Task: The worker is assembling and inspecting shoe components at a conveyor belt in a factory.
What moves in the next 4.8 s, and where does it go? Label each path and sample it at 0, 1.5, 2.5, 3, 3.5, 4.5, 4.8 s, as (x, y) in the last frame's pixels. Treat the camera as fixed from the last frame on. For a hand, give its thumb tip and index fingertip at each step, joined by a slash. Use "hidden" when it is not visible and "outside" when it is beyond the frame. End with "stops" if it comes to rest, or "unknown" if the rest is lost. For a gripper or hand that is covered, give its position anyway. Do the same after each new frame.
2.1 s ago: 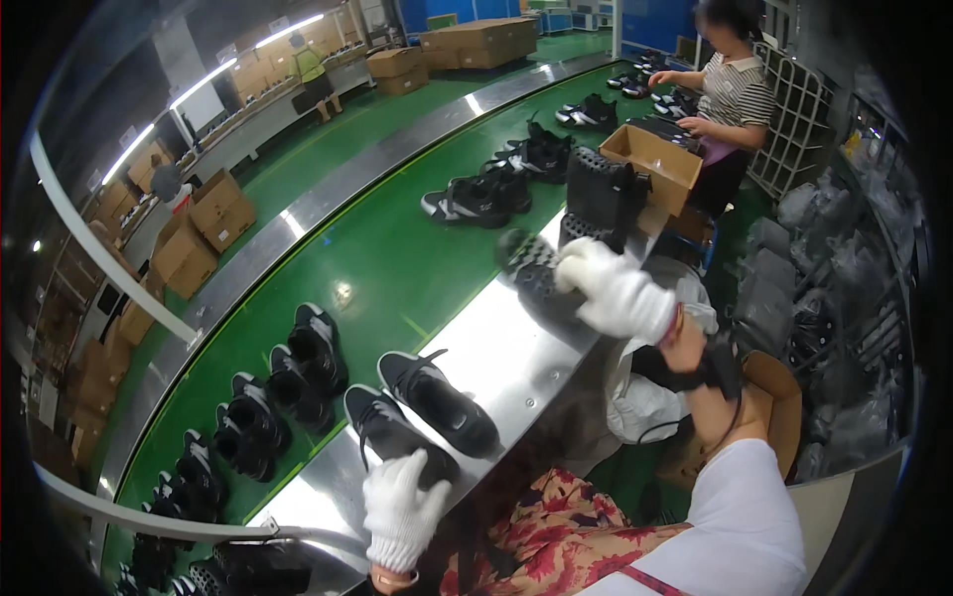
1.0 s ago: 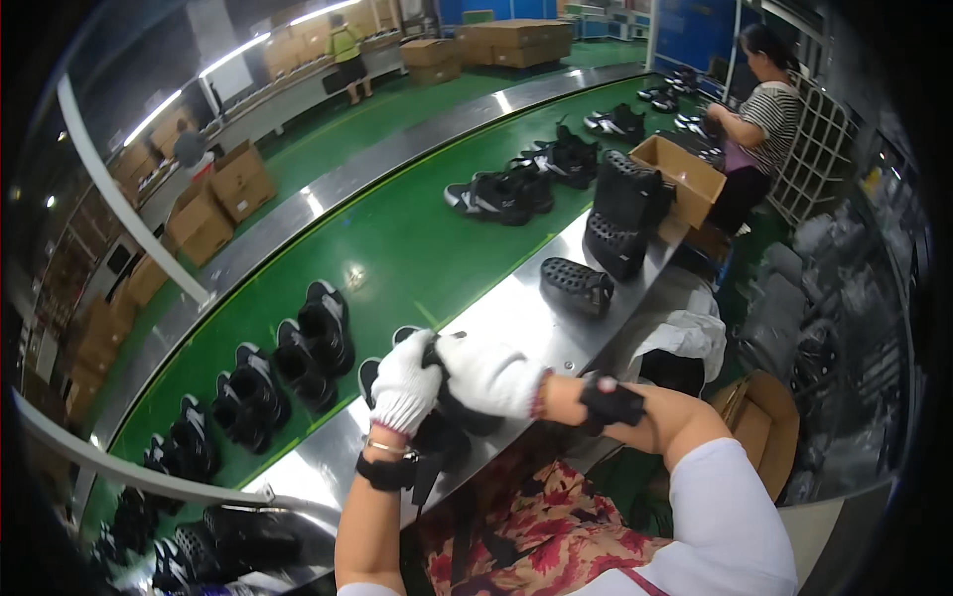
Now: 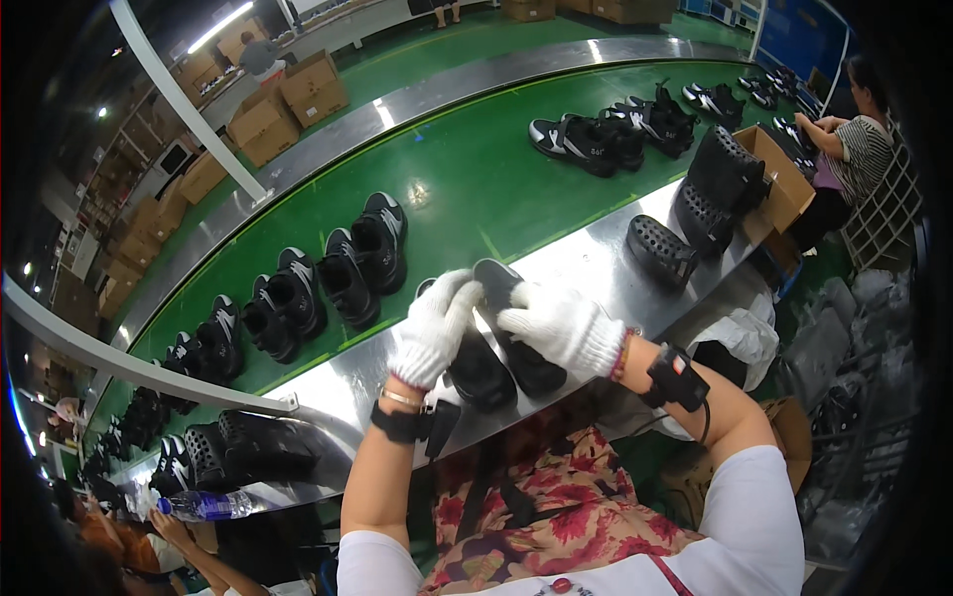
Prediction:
black and gray sneaker: (469, 358) (469, 358) (469, 358) (469, 358) (451, 343) (425, 351) (422, 357)
black and gray sneaker: (518, 335) (497, 304) stops
black perforated shoe insert: hidden (214, 447) (234, 486) (435, 410) (536, 344) hidden hidden
left hand: (477, 294)/(475, 288) (360, 416)/(316, 412) (232, 510)/(215, 470) (418, 401)/(396, 369) (447, 357)/(435, 325) (437, 365)/(430, 343) (434, 377)/(418, 351)
right hand: (519, 335)/(511, 321) (542, 281)/(529, 260) (305, 492)/(269, 483) (473, 431)/(467, 381) (554, 361)/(557, 323) (443, 366)/(448, 336) (434, 339)/(425, 329)

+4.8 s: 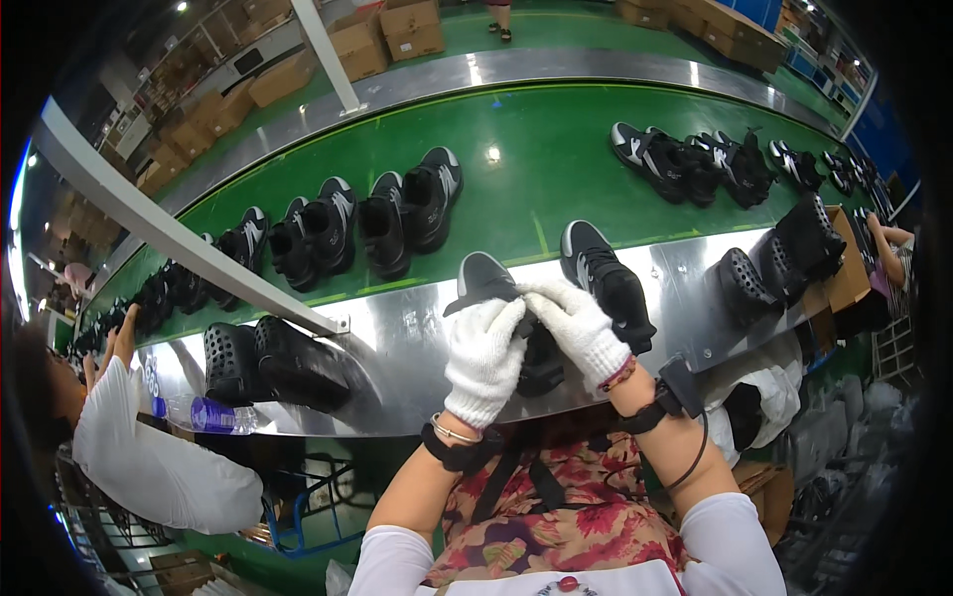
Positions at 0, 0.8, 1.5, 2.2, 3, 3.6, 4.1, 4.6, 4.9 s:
black and gray sneaker: (509, 316) (455, 205) stops
black and gray sneaker: (608, 283) (601, 292) (491, 185) stops
black and gray sneaker: (648, 162) (648, 162) (648, 162) (600, 252) (573, 299) (563, 278) stops
black and gray sneaker: (686, 165) (686, 165) (686, 165) (664, 239) (706, 306) (706, 306) (656, 301) (662, 313) (649, 309)
black perforated shoe insert: (744, 279) (744, 279) (744, 279) (744, 279) (739, 281) (639, 350) (706, 356) (641, 320) hidden
left hand: (521, 339)/(521, 308) (474, 377)/(461, 358) (485, 369)/(465, 337) (525, 336)/(505, 309) (602, 363)/(593, 321) (633, 293)/(607, 271) (636, 298)/(633, 288) (642, 302)/(640, 290) (642, 311)/(644, 297)
right hand: (534, 300)/(523, 288) (626, 308)/(620, 276) (554, 188)/(557, 173) (618, 266)/(626, 260) (767, 314)/(758, 294) (652, 381)/(671, 341) (719, 369)/(729, 345) (645, 337)/(661, 305) (630, 322)/(648, 300)

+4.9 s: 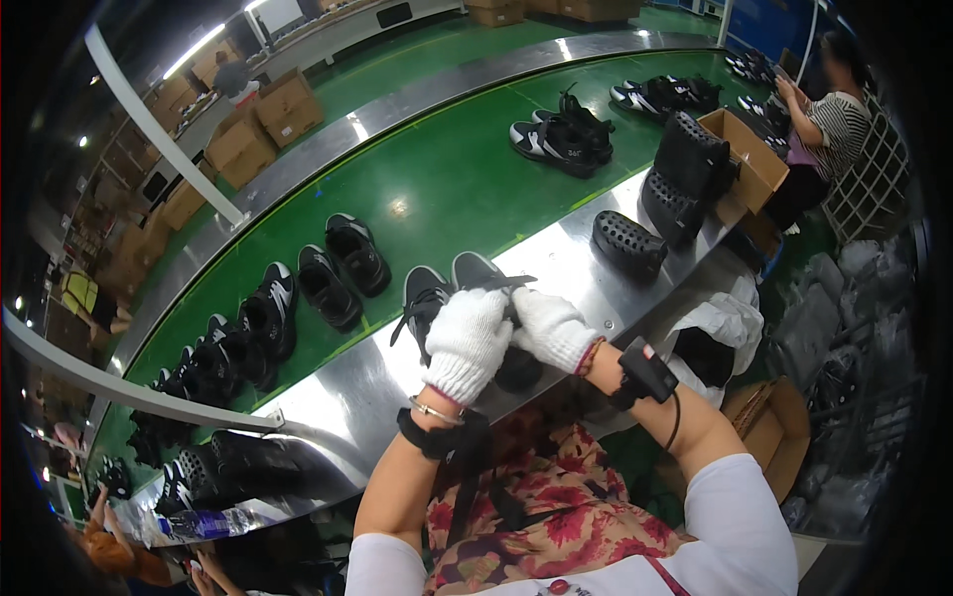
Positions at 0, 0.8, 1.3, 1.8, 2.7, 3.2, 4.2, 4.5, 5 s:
black and gray sneaker: (427, 310) (427, 310) (427, 310) (427, 310) (427, 310) (419, 325) (416, 367) stops
black and gray sneaker: (500, 320) (493, 337) (482, 324) (476, 311) stops
black perforated shoe insert: hidden hidden (238, 454) (231, 457) (270, 497) (524, 391) hidden hidden hidden
left hand: (502, 322)/(500, 308) (464, 354)/(465, 336) (495, 324)/(493, 323) (267, 466)/(216, 473) (256, 499)/(229, 456) (439, 364)/(420, 329) (408, 365)/(404, 353) (410, 378)/(402, 357) (385, 402)/(359, 379)
right hand: (505, 334)/(518, 305) (514, 342)/(513, 343) (510, 313)/(498, 294) (305, 445)/(285, 423) (326, 514)/(284, 477) (545, 402)/(536, 363) (416, 390)/(430, 345) (426, 366)/(428, 342) (412, 343)/(405, 337)

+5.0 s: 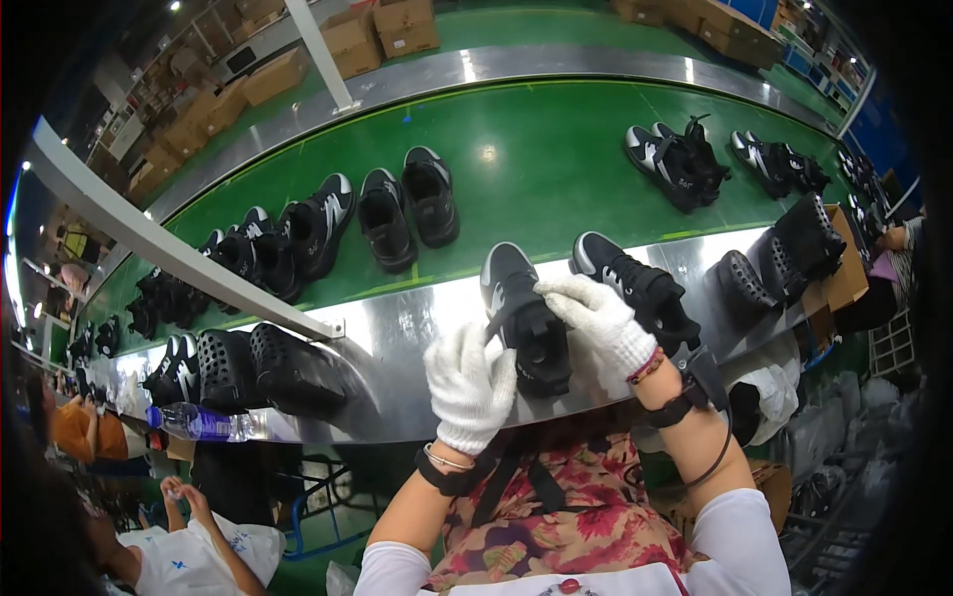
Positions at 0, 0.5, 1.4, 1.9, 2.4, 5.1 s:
black and gray sneaker: (526, 319) (446, 208) stops
black and gray sneaker: (637, 289) (626, 279) (487, 179) stops
black and gray sneaker: (663, 167) (663, 167) (642, 155) (609, 198) (582, 300) (555, 291)
black and gray sneaker: (695, 159) (695, 159) (698, 144) (667, 187) (682, 314) (627, 319)
left hand: (501, 350)/(492, 318) (485, 374)/(481, 350) (483, 385)/(471, 361) (482, 381)/(467, 356) (540, 320)/(532, 289) (611, 250)/(607, 261)
right hand: (553, 299)/(541, 290) (616, 306)/(605, 291) (631, 171)/(634, 160) (631, 203)/(632, 193) (725, 327)/(728, 313) (628, 328)/(619, 315)

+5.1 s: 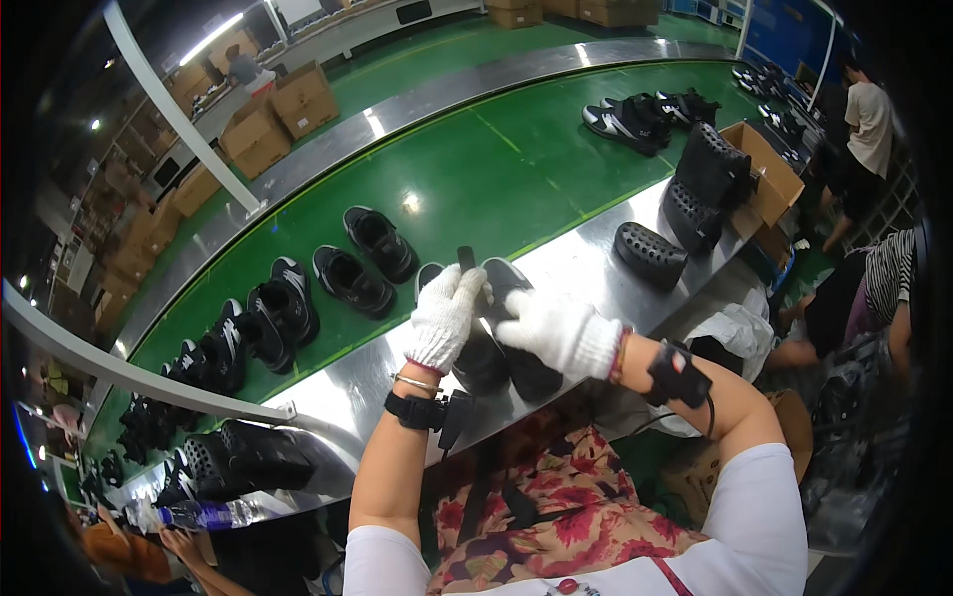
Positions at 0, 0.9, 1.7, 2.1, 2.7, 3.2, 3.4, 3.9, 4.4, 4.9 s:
black and gray sneaker: (465, 340) (465, 340) (465, 340) (465, 340) (465, 340) (465, 340) (445, 326) (461, 344) (439, 341) (434, 346)
black and gray sneaker: (518, 328) (520, 333) (514, 299) stops
black perforated shoe insert: hidden hidden (223, 454) (230, 458) (265, 500) (453, 377) (555, 351) (470, 364) hidden hidden
left hand: (481, 271)/(487, 281) (484, 352)/(491, 333) (282, 461)/(239, 465) (285, 465)/(238, 470) (282, 493)/(258, 445) (441, 375)/(427, 354) (464, 360)/(453, 329) (451, 338)/(444, 327) (447, 341)/(444, 327) (440, 360)/(434, 334)
right hand: (523, 336)/(508, 327) (543, 335)/(537, 333) (521, 278)/(506, 259) (254, 458)/(242, 437) (357, 519)/(312, 475) (503, 389)/(505, 352) (578, 352)/(584, 327) (484, 355)/(500, 334) (446, 359)/(466, 318) (447, 325)/(441, 315)

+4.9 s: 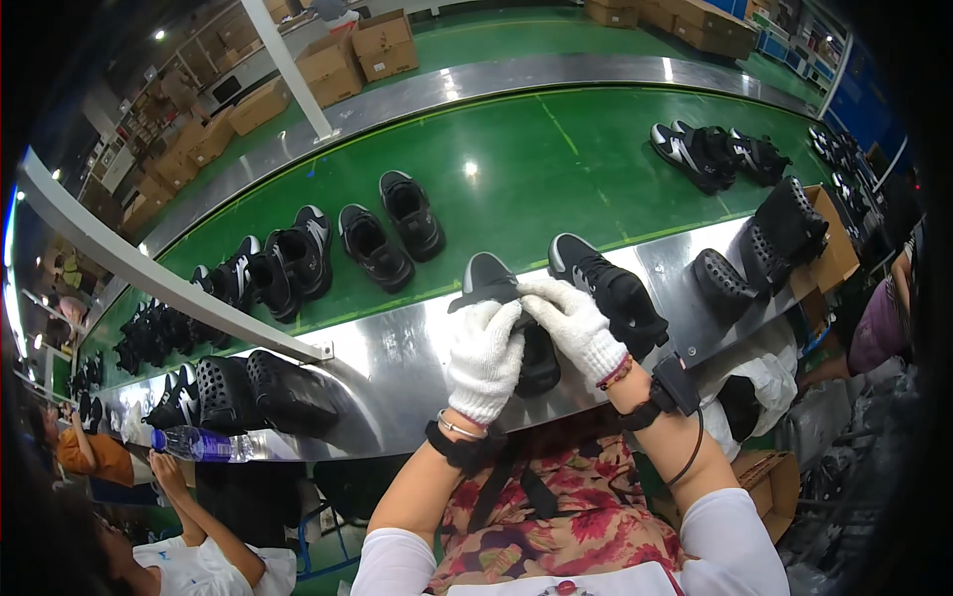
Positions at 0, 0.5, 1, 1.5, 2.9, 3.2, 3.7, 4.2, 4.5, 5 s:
black and gray sneaker: (509, 320) (509, 323) (551, 290) (497, 205) stops
black and gray sneaker: (609, 294) (609, 294) (596, 280) (538, 185) stops
black and gray sneaker: (686, 156) (686, 156) (686, 156) (686, 156) (555, 316) (589, 298) stops
black and gray sneaker: (712, 152) (712, 152) (712, 152) (712, 152) (665, 312) (663, 312) (663, 312) (663, 312) (638, 316) (656, 324)
black perforated shoe insert: (724, 280) (724, 280) (724, 280) (724, 280) (724, 280) (719, 282) (707, 278) (610, 355) (657, 348) (635, 325)
left hand: (513, 336)/(518, 308) (495, 365)/(493, 341) (541, 322)/(520, 277) (485, 389)/(467, 357) (529, 341)/(512, 315) (617, 389)/(627, 364) (638, 386)/(600, 297) (605, 335)/(592, 307) (600, 333)/(612, 312) (612, 308)/(610, 293)
right hand: (530, 303)/(523, 290) (530, 309)/(524, 298) (594, 366)/(593, 316) (582, 166)/(584, 166) (652, 341)/(655, 316) (752, 308)/(744, 290) (734, 326)/(737, 309) (637, 382)/(648, 349) (685, 369)/(686, 360) (658, 349)/(660, 329)

